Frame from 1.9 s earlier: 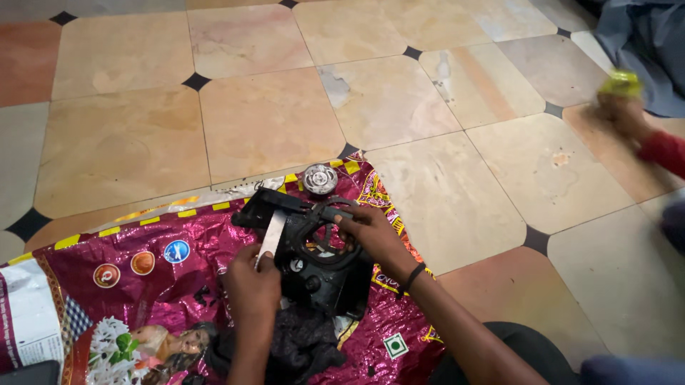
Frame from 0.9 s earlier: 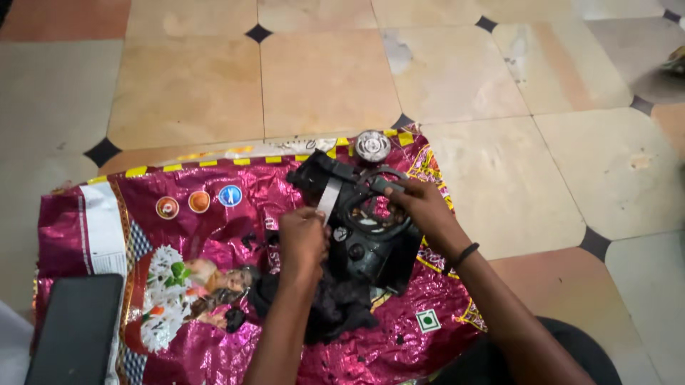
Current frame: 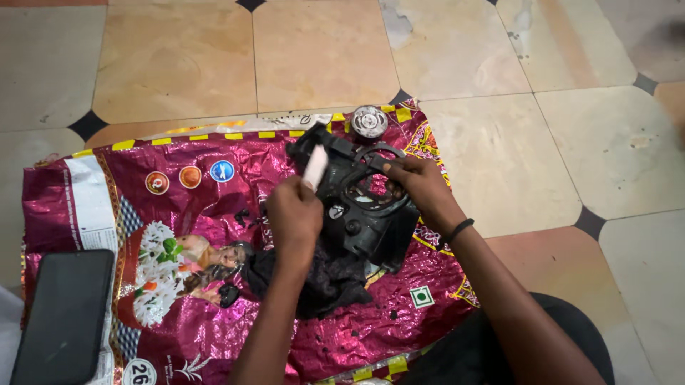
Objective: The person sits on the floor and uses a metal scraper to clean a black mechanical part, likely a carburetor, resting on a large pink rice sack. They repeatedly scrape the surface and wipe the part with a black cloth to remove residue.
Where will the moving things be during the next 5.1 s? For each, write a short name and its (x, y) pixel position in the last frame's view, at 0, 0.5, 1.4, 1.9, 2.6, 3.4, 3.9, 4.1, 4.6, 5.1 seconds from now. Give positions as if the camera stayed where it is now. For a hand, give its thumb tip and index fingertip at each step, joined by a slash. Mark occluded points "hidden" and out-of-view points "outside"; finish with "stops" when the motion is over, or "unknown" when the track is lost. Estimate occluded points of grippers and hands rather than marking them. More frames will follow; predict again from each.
flat metal scraper: (314, 171) (329, 176) (280, 184) (307, 175) (305, 168) (319, 156) (361, 156) (358, 167) (350, 169) (341, 171)
black mechanical part with holes: (362, 199) (360, 199) (374, 209) (374, 211) (378, 210) (377, 213) (379, 217) (381, 218) (381, 214) (377, 211)
left hand: (306, 183)/(309, 189) (323, 187)/(323, 184) (295, 178)/(290, 176) (307, 174)/(306, 180) (307, 164)/(313, 182) (330, 163)/(325, 158) (366, 171)/(366, 161) (352, 175)/(353, 170) (342, 193)/(350, 180) (350, 184)/(342, 180)
right hand: (384, 168)/(384, 179) (383, 166)/(382, 177) (408, 165)/(402, 178) (399, 173)/(396, 181) (401, 169)/(397, 178) (397, 173)/(394, 180) (395, 175)/(396, 183) (396, 173)/(396, 183) (398, 174)/(397, 181) (395, 173)/(391, 179)

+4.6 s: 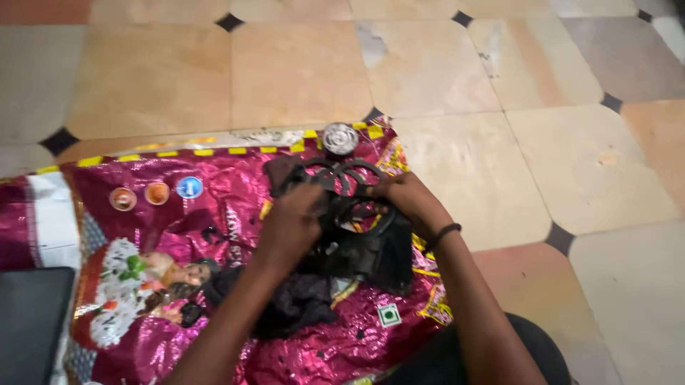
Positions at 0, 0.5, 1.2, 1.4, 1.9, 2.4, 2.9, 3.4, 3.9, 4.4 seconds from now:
flat metal scraper: (319, 187) (310, 190) (283, 181) (287, 213) (333, 249) (336, 238) (240, 235) (179, 238) (236, 234) (91, 237)
black mechanical part with holes: (353, 231) (351, 227) (351, 226) (347, 222) (333, 202) (332, 204) (335, 212) (330, 207) stops
black cloth: (280, 299) (280, 299) (280, 299) (280, 299) (280, 299) (280, 299) (280, 299) (268, 297) (286, 300) (307, 297)
left hand: (311, 211)/(318, 198) (318, 202)/(310, 198) (303, 199)/(300, 190) (304, 221)/(299, 221) (341, 250)/(341, 252) (347, 230)/(343, 239) (252, 234)/(255, 232) (192, 242)/(196, 240) (256, 248)/(255, 243) (124, 227)/(117, 225)
right hand: (370, 192)/(369, 199) (367, 191)/(364, 196) (362, 189)/(362, 198) (362, 184)/(364, 194) (363, 174)/(359, 175) (363, 177)/(359, 180) (356, 183)/(360, 170) (285, 294)/(279, 270) (265, 275)/(272, 243) (288, 281)/(295, 254)

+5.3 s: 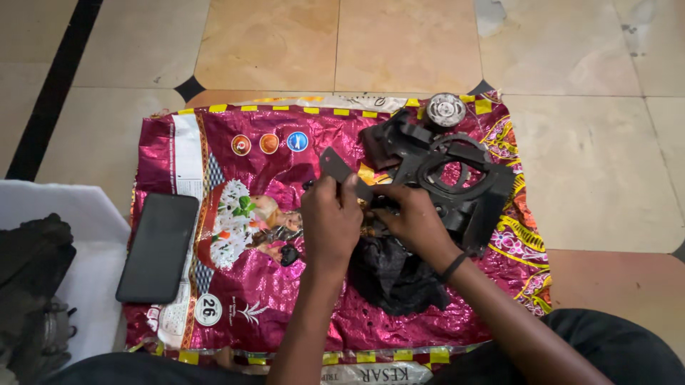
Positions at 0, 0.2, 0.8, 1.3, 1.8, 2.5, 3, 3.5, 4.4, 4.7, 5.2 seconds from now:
flat metal scraper: (347, 176) (342, 179) (323, 179) (346, 182) (342, 182) (333, 180) (353, 194) (346, 186) (347, 190) (335, 180) (306, 183)
left hand: (354, 175)/(345, 189) (348, 176)/(346, 179) (331, 180)/(329, 183) (356, 187)/(351, 194) (355, 187)/(349, 201) (350, 184)/(344, 198) (355, 191)/(354, 191) (350, 183)/(348, 185) (350, 185)/(349, 188) (352, 185)/(349, 194) (325, 175)/(329, 182)
right hand: (376, 214)/(373, 191) (376, 214)/(373, 191) (377, 208)/(375, 186) (376, 208)/(371, 188) (374, 210)/(371, 190) (374, 208)/(374, 187) (371, 209)/(369, 189) (371, 207)/(369, 186) (370, 209)/(369, 188) (372, 211)/(370, 192) (382, 209)/(388, 181)

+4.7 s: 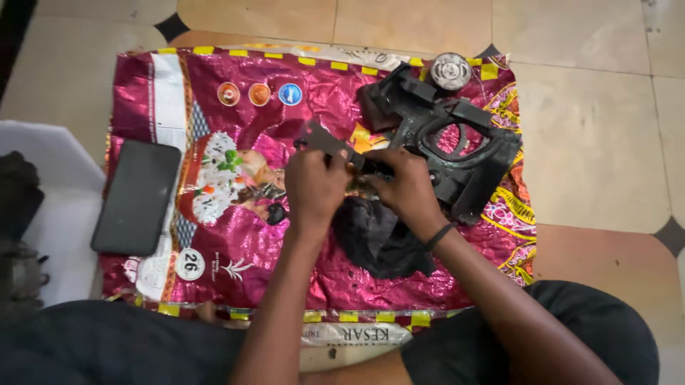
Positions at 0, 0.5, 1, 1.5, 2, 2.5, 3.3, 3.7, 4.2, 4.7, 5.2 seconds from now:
flat metal scraper: (332, 145) (301, 145) (365, 164) (386, 170) (397, 178) (410, 195) (414, 191) (415, 189) (409, 185) (440, 181) (429, 184)
black mechanical part with holes: (443, 143) (443, 143) (433, 157) (430, 149) (446, 146) (440, 142) (432, 137) (434, 141) (432, 140) (435, 139) (431, 143)
left hand: (350, 152)/(346, 161) (322, 138)/(326, 146) (376, 158)/(375, 156) (404, 169)/(398, 174) (408, 178)/(405, 177) (425, 185)/(424, 183) (423, 189)/(419, 192) (438, 182)/(436, 180) (433, 189)/(432, 188) (461, 172)/(461, 166) (442, 175)/(442, 169)
right hand: (369, 181)/(368, 161) (381, 178)/(389, 150) (473, 136)/(486, 139) (474, 128)/(487, 131) (482, 126)/(493, 129) (473, 122)/(483, 124) (488, 111)/(486, 118) (495, 109)/(497, 125) (502, 105)/(489, 122) (511, 100)/(482, 115) (514, 101)/(478, 116)

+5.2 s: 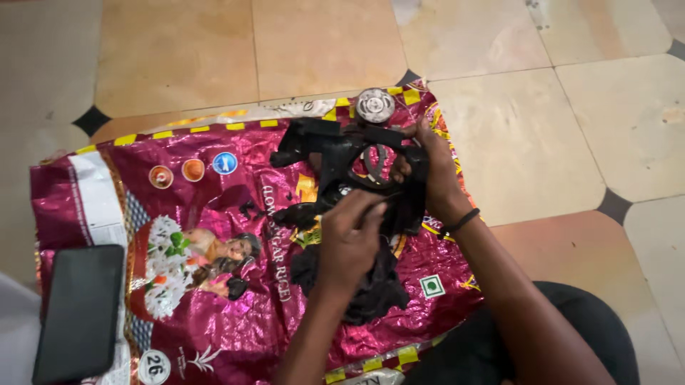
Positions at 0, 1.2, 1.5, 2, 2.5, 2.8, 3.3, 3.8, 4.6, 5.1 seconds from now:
flat metal scraper: (367, 212) (371, 225) (364, 218) (364, 225) (368, 232) (360, 223) (362, 219) (351, 215) (358, 223) (356, 218)
black mechanical part with holes: (358, 173) (382, 138) (376, 136) (382, 134) (377, 134) (374, 135) (375, 134) (374, 134) (377, 150) (371, 149)
left hand: (377, 201)/(376, 195) (387, 216)/(386, 213) (381, 213)/(378, 210) (377, 215)/(376, 216) (378, 219)/(376, 219) (379, 217)/(374, 216) (375, 219)/(376, 217) (359, 208)/(358, 211) (364, 219)/(363, 228) (363, 213)/(365, 224)
right hand: (428, 116)/(401, 133) (446, 122)/(432, 128) (443, 123)/(433, 131) (443, 118)/(431, 131) (440, 120)/(429, 130) (437, 119)/(428, 130) (437, 119)/(426, 129) (445, 107)/(423, 114) (416, 126)/(415, 138) (423, 121)/(423, 144)

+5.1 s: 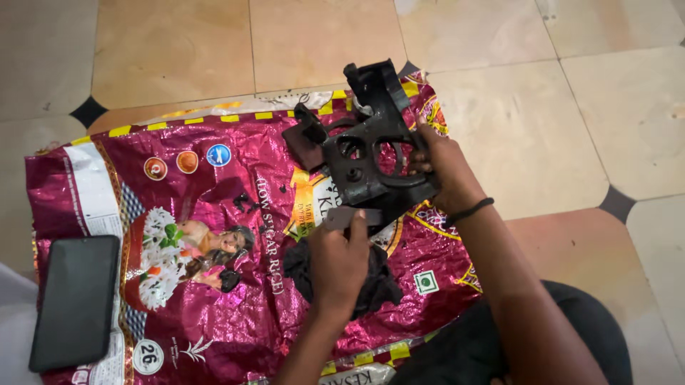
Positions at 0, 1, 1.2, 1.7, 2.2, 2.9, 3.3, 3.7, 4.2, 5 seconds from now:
flat metal scraper: (353, 218) (379, 197) (348, 209) (357, 202) (352, 193) (343, 189) stops
black mechanical part with holes: (370, 148) (367, 146) (365, 153) (361, 151) (359, 149) (366, 147) (361, 150) (358, 148) stops
left hand: (360, 213)/(362, 224) (396, 200)/(400, 215) (366, 202)/(378, 219) (371, 197)/(382, 215) (359, 186)/(374, 206) (356, 186)/(368, 201) (349, 190)/(361, 203) (350, 187)/(358, 203) (360, 189)/(372, 207) (357, 185)/(368, 205)
right hand: (422, 120)/(423, 143) (434, 116)/(414, 145) (437, 116)/(409, 150) (435, 115)/(404, 152) (427, 123)/(401, 146) (419, 136)/(407, 155) (413, 141)/(402, 158) stops

